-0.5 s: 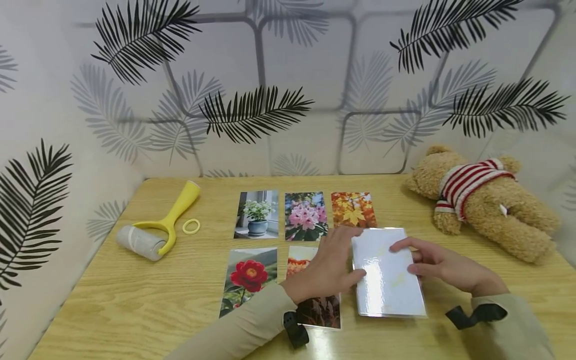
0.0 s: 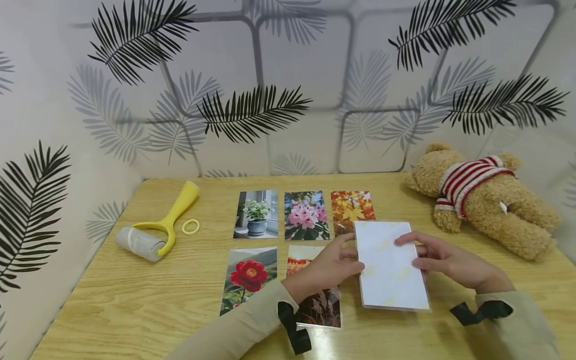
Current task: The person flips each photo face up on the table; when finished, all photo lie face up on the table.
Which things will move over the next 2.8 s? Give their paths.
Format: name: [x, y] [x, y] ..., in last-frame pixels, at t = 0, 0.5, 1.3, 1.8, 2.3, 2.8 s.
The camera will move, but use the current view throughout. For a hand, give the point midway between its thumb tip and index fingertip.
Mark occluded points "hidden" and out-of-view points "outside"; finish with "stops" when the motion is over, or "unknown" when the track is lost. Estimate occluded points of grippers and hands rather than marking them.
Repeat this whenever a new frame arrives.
photo of a vehicle in a red desert, white on the back: [392, 265] [379, 270] [385, 276] [389, 273] [401, 283] [393, 293]
left hand: [356, 242] [359, 244] [373, 253] [379, 270] [381, 288] [370, 294]
right hand: [396, 245] [384, 255] [382, 236] [388, 232] [393, 248] [387, 263]

